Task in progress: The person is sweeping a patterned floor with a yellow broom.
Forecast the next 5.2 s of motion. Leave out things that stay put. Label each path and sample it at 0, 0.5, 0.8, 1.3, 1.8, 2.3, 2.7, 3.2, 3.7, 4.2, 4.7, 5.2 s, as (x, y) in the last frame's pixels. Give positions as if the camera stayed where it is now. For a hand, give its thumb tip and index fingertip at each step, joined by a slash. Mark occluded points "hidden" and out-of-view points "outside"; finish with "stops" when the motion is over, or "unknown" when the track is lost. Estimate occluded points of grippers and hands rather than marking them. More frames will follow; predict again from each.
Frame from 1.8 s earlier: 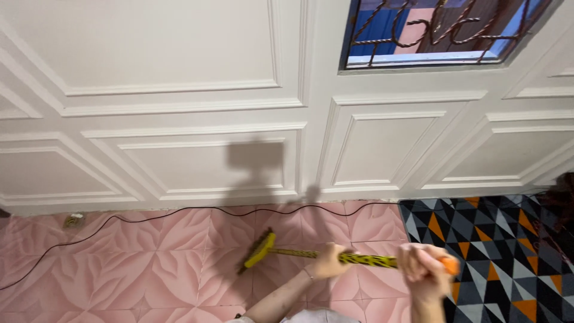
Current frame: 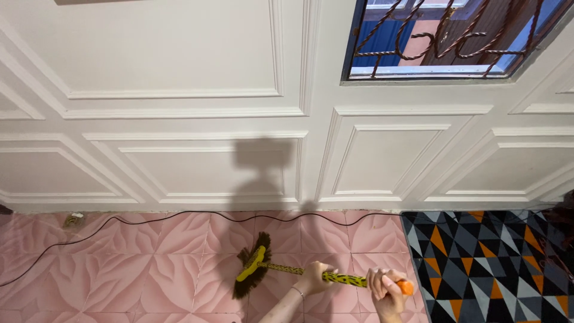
yellow broom with patterned handle: (325, 276) (295, 295) (287, 296) (280, 265) (374, 265) (345, 258) (324, 260) (287, 266) (349, 267) (352, 265) (283, 275) (336, 272)
left hand: (337, 273)/(331, 279) (306, 290)/(304, 293) (299, 289)/(295, 296) (292, 257)/(283, 263) (392, 272)/(387, 263) (360, 260)/(354, 266) (338, 254)/(331, 264) (296, 260)/(291, 268) (361, 273)/(358, 269) (361, 270)/(356, 271) (291, 265)/(289, 278) (346, 270)/(343, 270)

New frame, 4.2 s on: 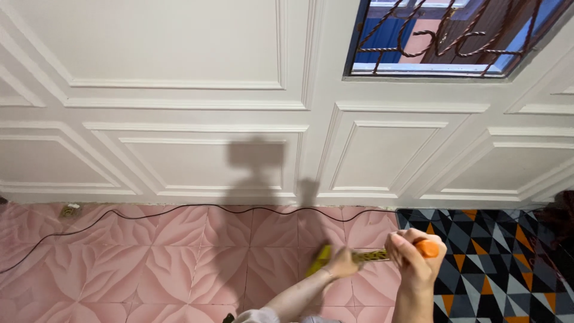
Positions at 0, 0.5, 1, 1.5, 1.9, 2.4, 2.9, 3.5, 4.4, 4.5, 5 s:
yellow broom with patterned handle: (355, 257) (286, 268) (340, 264) (358, 268) (312, 264) (279, 266) (356, 265) (322, 268) (345, 282) (363, 294) (322, 282)
left hand: (362, 263)/(357, 265) (293, 258)/(290, 271) (348, 263)/(344, 263) (368, 262)/(365, 264) (322, 256)/(313, 268) (286, 259)/(282, 268) (365, 267)/(364, 264) (329, 266)/(322, 271) (352, 287)/(353, 280) (370, 296)/(369, 291) (330, 276)/(322, 288)
right hand: (390, 239)/(398, 257) (336, 276)/(341, 287) (420, 260)/(424, 273) (349, 254)/(358, 261) (351, 260)/(358, 270) (337, 262)/(341, 271) (411, 271)/(417, 287) (364, 261)/(374, 271) (408, 309)/outside outside (375, 290)/(386, 300)

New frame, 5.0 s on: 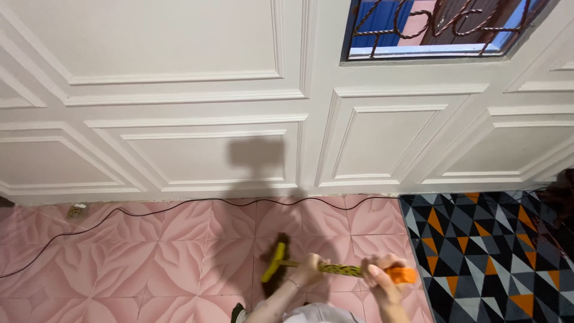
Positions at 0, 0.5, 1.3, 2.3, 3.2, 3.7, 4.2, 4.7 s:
yellow broom with patterned handle: (322, 267) (282, 259) (360, 255) (211, 240) (198, 256) (157, 253) (175, 264) (180, 245)
left hand: (330, 263)/(323, 274) (290, 252)/(286, 259) (370, 260)/(365, 261) (232, 237)/(229, 245) (231, 260)/(223, 263) (185, 252)/(182, 254) (229, 272)/(225, 273) (213, 250)/(211, 254)
right hand: (372, 269)/(383, 278) (329, 266)/(334, 272) (353, 259)/(367, 267) (236, 246)/(237, 250) (194, 251)/(201, 258) (180, 263)/(183, 271) (103, 279)/(102, 296) (185, 237)/(193, 242)

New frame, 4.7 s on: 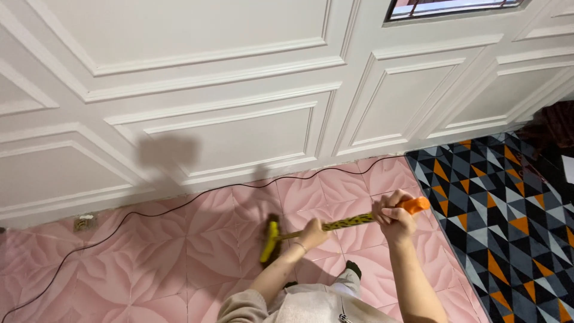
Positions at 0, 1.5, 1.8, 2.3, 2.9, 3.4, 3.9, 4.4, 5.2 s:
yellow broom with patterned handle: (325, 227) (302, 228) (284, 228) (347, 221) (339, 231) (280, 233) (359, 235) (322, 240) (336, 244)
left hand: (330, 229)/(327, 234) (310, 229)/(311, 229) (290, 229)/(291, 226) (352, 224)/(345, 227) (343, 235)/(342, 237) (288, 231)/(286, 231) (370, 240)/(365, 241) (329, 242)/(328, 243) (344, 246)/(339, 248)
right hand: (388, 210)/(396, 213) (353, 227)/(354, 232) (336, 227)/(340, 237) (442, 215)/(443, 238) (389, 218)/(398, 232) (337, 242)/(340, 249) (412, 249)/(419, 264) (375, 244)/(381, 252) (425, 257)/(427, 275)

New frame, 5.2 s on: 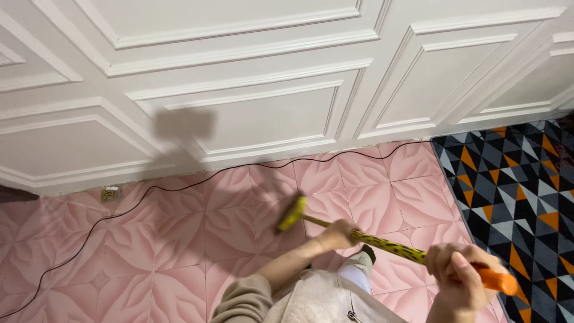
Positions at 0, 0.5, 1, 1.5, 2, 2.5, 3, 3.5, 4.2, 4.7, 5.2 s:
yellow broom with patterned handle: (355, 235) (366, 237) (301, 236) (383, 234) (369, 233) (296, 240) (386, 235) (372, 229) (315, 229) (383, 220) (318, 230)
left hand: (363, 236)/(357, 238) (370, 239)/(368, 241) (307, 234)/(306, 233) (388, 235)/(384, 234) (375, 235)/(367, 238) (300, 236)/(299, 240) (389, 235)/(387, 237) (376, 230)/(371, 230) (317, 231)/(313, 232) (393, 224)/(388, 221) (321, 232)/(316, 231)
right hand: (457, 258)/(458, 277) (418, 229)/(423, 246) (369, 233)/(369, 239) (476, 256)/(475, 271) (431, 222)/(434, 237) (368, 238)/(366, 247) (483, 250)/(480, 269) (454, 210)/(455, 223) (407, 214)/(403, 225) (372, 213)/(385, 219) (394, 201)/(393, 210)

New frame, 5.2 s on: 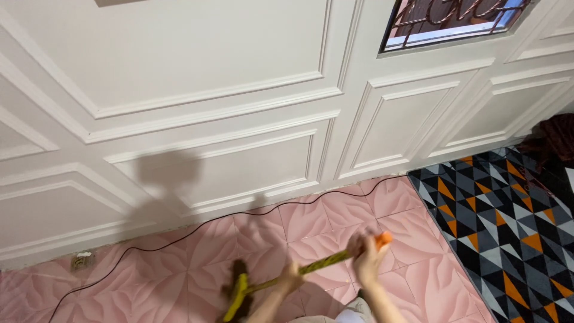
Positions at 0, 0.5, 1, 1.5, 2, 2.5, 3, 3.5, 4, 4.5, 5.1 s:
yellow broom with patterned handle: (301, 271) (307, 272) (358, 258) (294, 285) (308, 270) (365, 261) (305, 277) (315, 275) (370, 258) (314, 261) (306, 227)
left hand: (307, 272)/(302, 271) (314, 276)/(313, 275) (372, 262)/(374, 255) (299, 283)/(296, 286) (313, 270)/(310, 266) (379, 264)/(375, 263) (310, 275)/(305, 281) (320, 274)/(319, 275) (381, 264)/(381, 259) (319, 262)/(316, 263) (313, 223)/(310, 227)
right hand: (365, 234)/(366, 243) (390, 244)/(392, 258) (350, 263)/(359, 265) (351, 258)/(352, 270) (392, 244)/(393, 255) (371, 263)/(380, 269) (364, 245)/(367, 256) (400, 247)/(403, 261) (369, 266)/(375, 266) (381, 228)/(386, 231) (355, 184)/(358, 194)

